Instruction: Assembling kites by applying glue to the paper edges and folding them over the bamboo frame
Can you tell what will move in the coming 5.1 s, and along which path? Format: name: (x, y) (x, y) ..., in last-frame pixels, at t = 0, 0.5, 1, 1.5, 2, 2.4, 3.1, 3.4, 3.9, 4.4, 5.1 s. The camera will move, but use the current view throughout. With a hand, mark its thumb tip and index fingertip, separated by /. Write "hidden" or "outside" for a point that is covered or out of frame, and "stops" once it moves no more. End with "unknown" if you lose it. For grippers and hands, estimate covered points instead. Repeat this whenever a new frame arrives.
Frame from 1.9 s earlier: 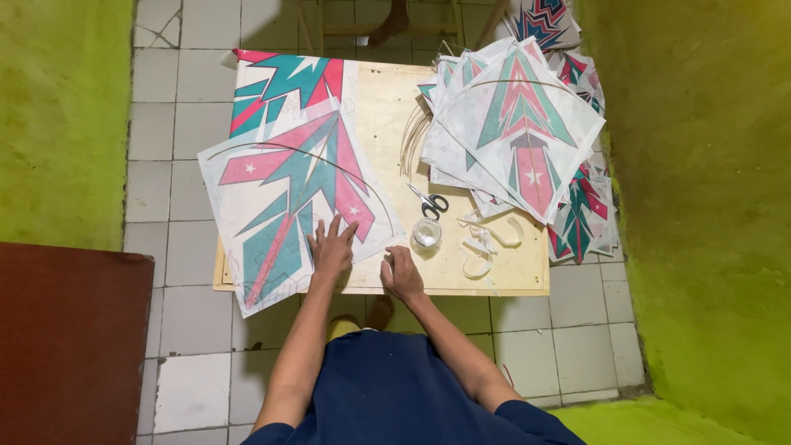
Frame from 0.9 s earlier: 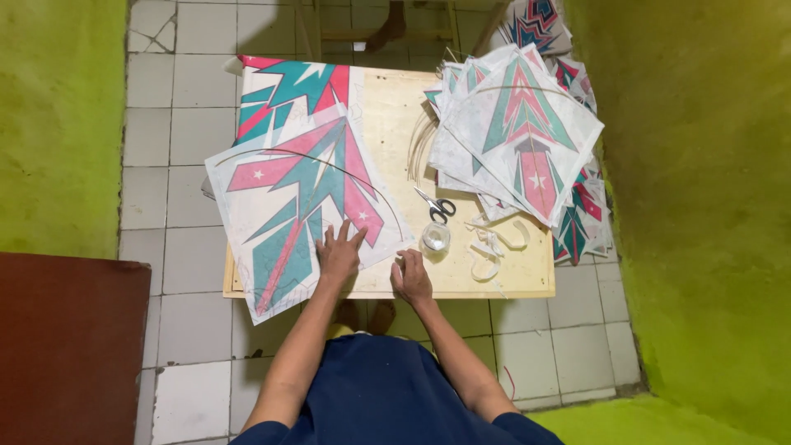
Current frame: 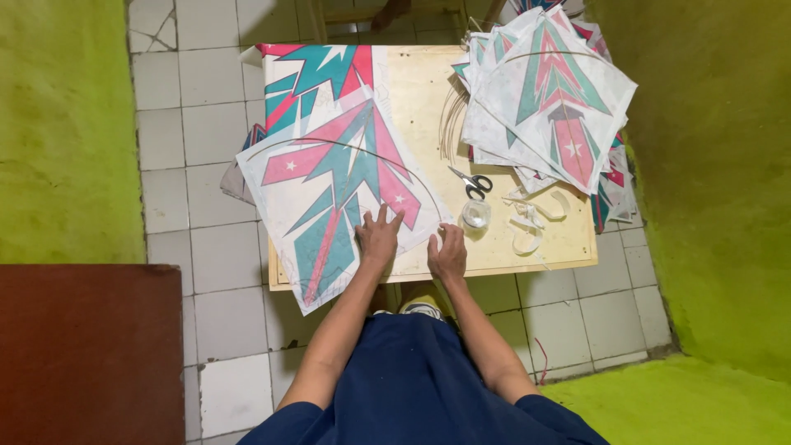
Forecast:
left hand: (388, 230)/(403, 215) (388, 232)/(402, 216) (400, 228)/(401, 213) (388, 240)/(401, 214) (387, 241)/(401, 215) stops
right hand: (432, 234)/(440, 224) (434, 236)/(443, 224) (424, 242)/(435, 222) (417, 248)/(425, 228) (419, 244)/(427, 228) stops

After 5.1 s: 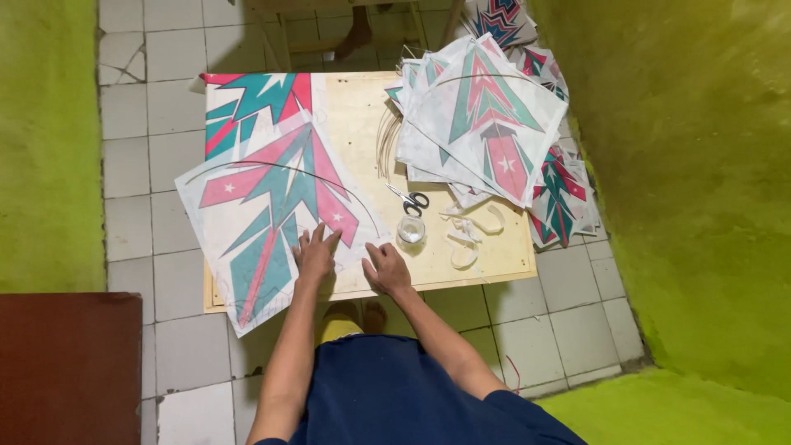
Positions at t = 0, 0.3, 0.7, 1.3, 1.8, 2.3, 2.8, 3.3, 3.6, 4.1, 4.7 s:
right hand: (361, 260)/(365, 244) (360, 260)/(363, 246) (361, 260)/(363, 247) (362, 258)/(363, 246) (364, 254)/(370, 239) (363, 251)/(374, 236) (360, 250)/(370, 240) (375, 245)/(386, 242) (359, 252)/(371, 235) (366, 254)/(381, 233) (356, 252)/(369, 241)

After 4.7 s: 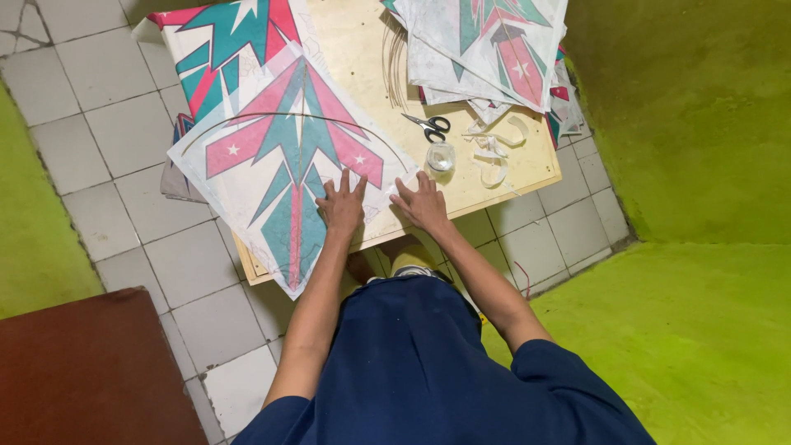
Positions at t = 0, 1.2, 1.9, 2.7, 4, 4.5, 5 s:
pink and teal paper kite with bamboo frame: (294, 163) (294, 163) (302, 164) (308, 157) (297, 153) (292, 128) (283, 115)
small clear glue jar: (440, 158) (440, 158) (441, 161) (445, 161) (431, 170) (429, 174) (429, 177)
left hand: (354, 209)/(365, 179) (354, 210)/(365, 181) (326, 173)/(313, 162) (394, 147)/(367, 130) (377, 212)/(374, 184) (352, 209)/(360, 182) (338, 197)/(335, 194)
right hand: (390, 195)/(396, 182) (393, 208)/(392, 192) (436, 182)/(437, 163) (442, 175)/(442, 165) (425, 184)/(426, 171) (420, 188)/(427, 177) (418, 190)/(426, 180)

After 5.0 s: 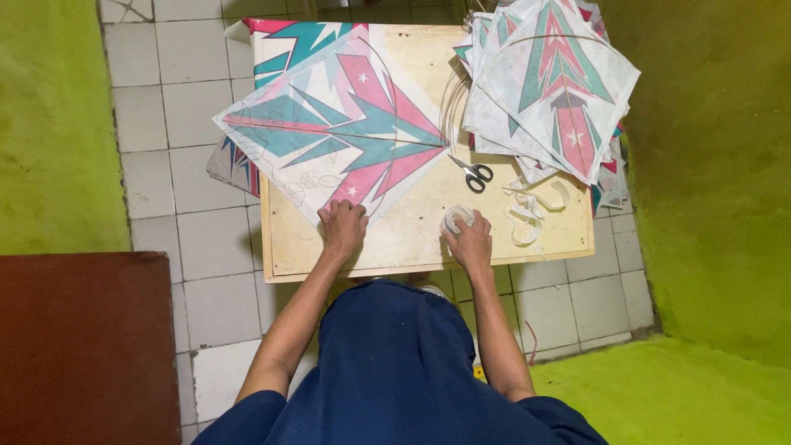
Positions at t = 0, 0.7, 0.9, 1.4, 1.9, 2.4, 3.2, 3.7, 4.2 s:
left hand: (366, 220)/(364, 216) (373, 200)/(369, 202) (381, 200)/(379, 199) (364, 209)/(366, 204) (349, 230)/(350, 222) (350, 236)/(353, 230) (351, 240)/(354, 222) stops
right hand: (444, 232)/(454, 223) (449, 234)/(460, 230) (447, 233)/(460, 227) (452, 230)/(462, 220) (451, 228)/(460, 218) (441, 224)/(458, 220) (360, 246)/(358, 224) stops

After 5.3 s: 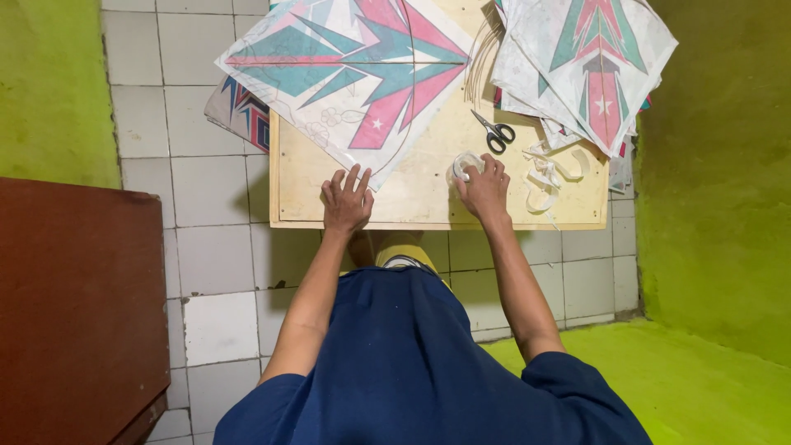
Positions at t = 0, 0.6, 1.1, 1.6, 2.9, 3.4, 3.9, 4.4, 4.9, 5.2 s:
small clear glue jar: (466, 168) (442, 171) (442, 173) (442, 173) (442, 172) (447, 167) (459, 160) (462, 163) stops
left hand: (367, 190)/(370, 171) (359, 191)/(358, 182) (358, 193)/(360, 180) (358, 193)/(360, 181) (359, 188)/(355, 188) (351, 177)/(338, 163) (365, 185)/(358, 167) (386, 196)/(385, 174) (384, 197)/(376, 175) (382, 196)/(375, 176)
right hand: (456, 180)/(467, 173) (438, 183)/(447, 172) (372, 208)/(375, 182) (373, 207)/(376, 186) (435, 185)/(448, 171) (439, 179)/(447, 170) (450, 172)/(459, 169) (452, 175)/(460, 170) (444, 189)/(446, 188) (403, 180)/(406, 158)

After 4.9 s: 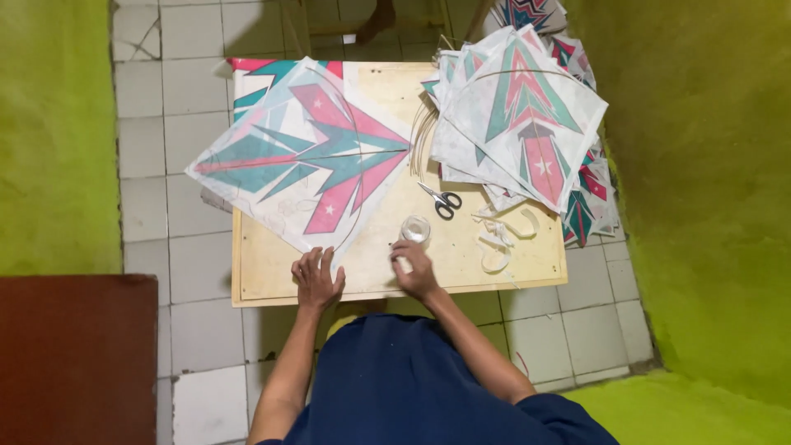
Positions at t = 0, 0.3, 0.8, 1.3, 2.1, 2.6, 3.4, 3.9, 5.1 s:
left hand: (341, 268)/(332, 248) (341, 267)/(332, 249) (340, 267)/(334, 251) (340, 267)/(335, 252) (343, 264)/(328, 264) (343, 263)/(331, 248) stops
right hand: (391, 259)/(390, 258) (357, 251)/(357, 231) (349, 251)/(351, 231) (351, 248)/(353, 228) (416, 244)/(427, 227) (408, 241)/(418, 236) (402, 252)/(406, 237) (358, 257)/(356, 233) (356, 254)/(358, 231)

